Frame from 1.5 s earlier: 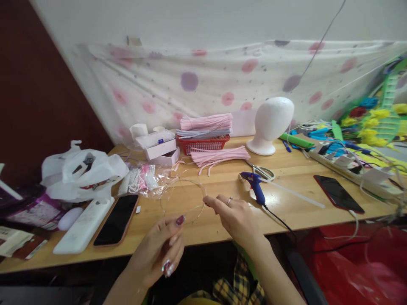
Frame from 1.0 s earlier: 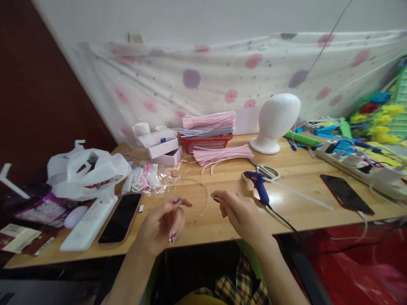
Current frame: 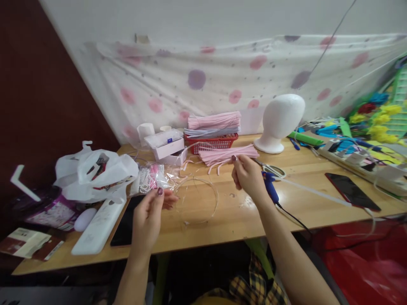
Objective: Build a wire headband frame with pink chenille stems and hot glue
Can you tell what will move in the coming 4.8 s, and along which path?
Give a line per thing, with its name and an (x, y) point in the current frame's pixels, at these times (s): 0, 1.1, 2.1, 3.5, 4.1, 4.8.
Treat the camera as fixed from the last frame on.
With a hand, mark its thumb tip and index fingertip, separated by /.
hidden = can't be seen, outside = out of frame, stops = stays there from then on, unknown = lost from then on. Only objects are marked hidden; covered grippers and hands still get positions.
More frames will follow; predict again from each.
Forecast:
thin wire headband frame: (196, 201) (196, 201) (196, 201) (196, 201) (232, 221) (220, 222)
loose length of thin wire: (188, 150) (203, 177) (219, 187) (213, 181) (225, 187) (221, 193)
left hand: (166, 191)/(170, 196) (204, 206)/(205, 206) (228, 225)/(228, 237) (183, 182)/(186, 183) (208, 184)/(209, 192) (202, 190)/(200, 197)
right hand: (232, 160)/(228, 167) (214, 199)/(211, 205) (223, 179)/(216, 187) (254, 195)/(255, 206) (258, 194)/(263, 204) (246, 204)/(244, 207)

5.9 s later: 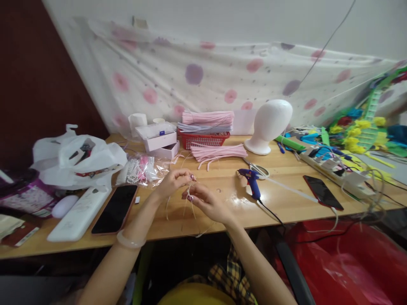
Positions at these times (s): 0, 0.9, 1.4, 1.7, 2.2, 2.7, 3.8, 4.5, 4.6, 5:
thin wire headband frame: (191, 209) (202, 218) (209, 218) (212, 219) (212, 218) (207, 216) (211, 228) (209, 203) (209, 198) (212, 198)
left hand: (193, 175)/(190, 183) (198, 190)/(196, 196) (210, 204)/(207, 206) (210, 197)/(206, 202) (214, 187)/(209, 196) (203, 187)/(200, 194) (208, 182)/(211, 184) (194, 165)/(204, 161) (195, 162)/(201, 161) (199, 162)/(201, 162)
right hand: (189, 194)/(184, 198) (202, 198)/(201, 200) (204, 179)/(210, 195) (218, 176)/(219, 189) (216, 181)/(220, 190) (216, 186)/(213, 190) (222, 181)/(210, 180) (223, 166)/(216, 166) (221, 164)/(216, 165) (215, 161)/(214, 165)

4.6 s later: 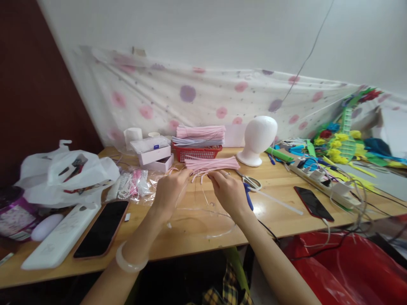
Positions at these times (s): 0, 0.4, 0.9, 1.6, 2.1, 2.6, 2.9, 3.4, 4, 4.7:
thin wire headband frame: (202, 212) (204, 213) (203, 210) (201, 190) (192, 197) (190, 201) (193, 209) (201, 210) (207, 227) (196, 224)
left hand: (188, 175)/(194, 174) (191, 176)/(194, 175) (194, 174)/(200, 171) (182, 168)/(182, 171) (177, 176)/(179, 174) (178, 178)/(179, 175) (188, 183)/(190, 186) (197, 182)/(199, 185) (200, 185)/(198, 197) (201, 190)/(195, 199)
right hand: (212, 177)/(208, 178) (207, 174)/(207, 178) (214, 174)/(212, 176) (219, 169)/(222, 176) (212, 184)/(213, 191) (212, 189)/(212, 187) (203, 196)/(201, 195) (202, 190)/(201, 188) (207, 194)/(207, 196) (201, 192)/(203, 199)

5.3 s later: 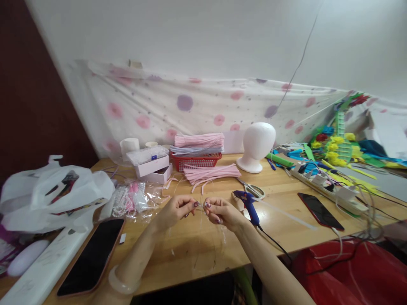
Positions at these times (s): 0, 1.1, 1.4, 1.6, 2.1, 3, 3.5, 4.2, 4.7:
thin wire headband frame: (198, 241) (198, 249) (203, 250) (205, 247) (199, 240) (190, 226) (190, 223) (193, 218) (196, 215)
left hand: (201, 203)/(193, 215) (200, 207)/(191, 220) (199, 203)/(190, 216) (197, 202)/(189, 216) (185, 196)/(179, 209) (172, 210)/(175, 206) (166, 217)/(171, 216) (171, 212)/(174, 210) (186, 202)/(186, 203)
right hand: (205, 206)/(207, 214) (205, 213)/(212, 220) (209, 205)/(213, 214) (212, 203)/(212, 211) (235, 188)/(236, 204) (208, 204)/(207, 208) (212, 200)/(209, 204) (215, 199)/(210, 202) (215, 200)/(208, 199)

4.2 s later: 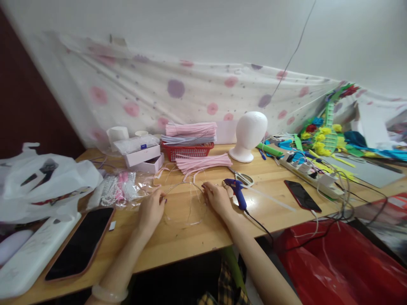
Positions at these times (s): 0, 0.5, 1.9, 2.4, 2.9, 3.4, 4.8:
thin wire headband frame: (184, 204) (187, 202) (182, 205) (178, 207) (181, 195) (179, 195) (193, 195)
blue hot glue gun: (237, 191) (237, 191) (237, 191) (237, 191) (237, 191) (237, 191) (215, 197)
left hand: (162, 199)/(166, 198) (177, 189)/(177, 190) (183, 197)/(186, 197) (181, 197)/(186, 194) (170, 201)/(170, 210) (173, 184)/(175, 193) (196, 186)/(195, 189)
right hand: (206, 187)/(201, 190) (206, 187)/(199, 187) (193, 204)/(193, 202) (195, 195)/(191, 194) (202, 190)/(200, 193) (192, 194)/(194, 189) (213, 198)/(216, 205)

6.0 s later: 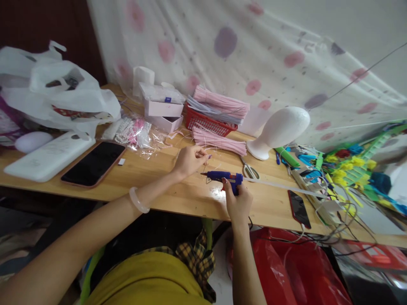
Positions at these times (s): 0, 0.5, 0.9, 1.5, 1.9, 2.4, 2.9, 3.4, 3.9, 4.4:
thin wire headband frame: (201, 164) (200, 162) (202, 165) (204, 167) (205, 169) (207, 170) (205, 168) (205, 168) (204, 166) (214, 167)
blue hot glue gun: (227, 178) (244, 181) (231, 180) (228, 191) (237, 207) (222, 202) (225, 200) (226, 197) (227, 194) (253, 197)
left hand: (210, 156)/(208, 160) (208, 151)/(206, 155) (213, 156)/(210, 160) (214, 160)/(212, 164) (215, 161)/(213, 165) (217, 165)/(214, 169) (215, 162)/(212, 165) (215, 162)/(211, 165) (213, 158)/(209, 163) (215, 150)/(209, 151)
right hand: (224, 179)/(224, 182) (242, 182)/(239, 185) (229, 181)/(227, 187) (223, 191)/(225, 194) (231, 205)/(236, 206) (220, 205)/(224, 197) (221, 201)/(225, 196) (221, 198)/(224, 194) (223, 197)/(226, 196) (253, 196)/(244, 204)

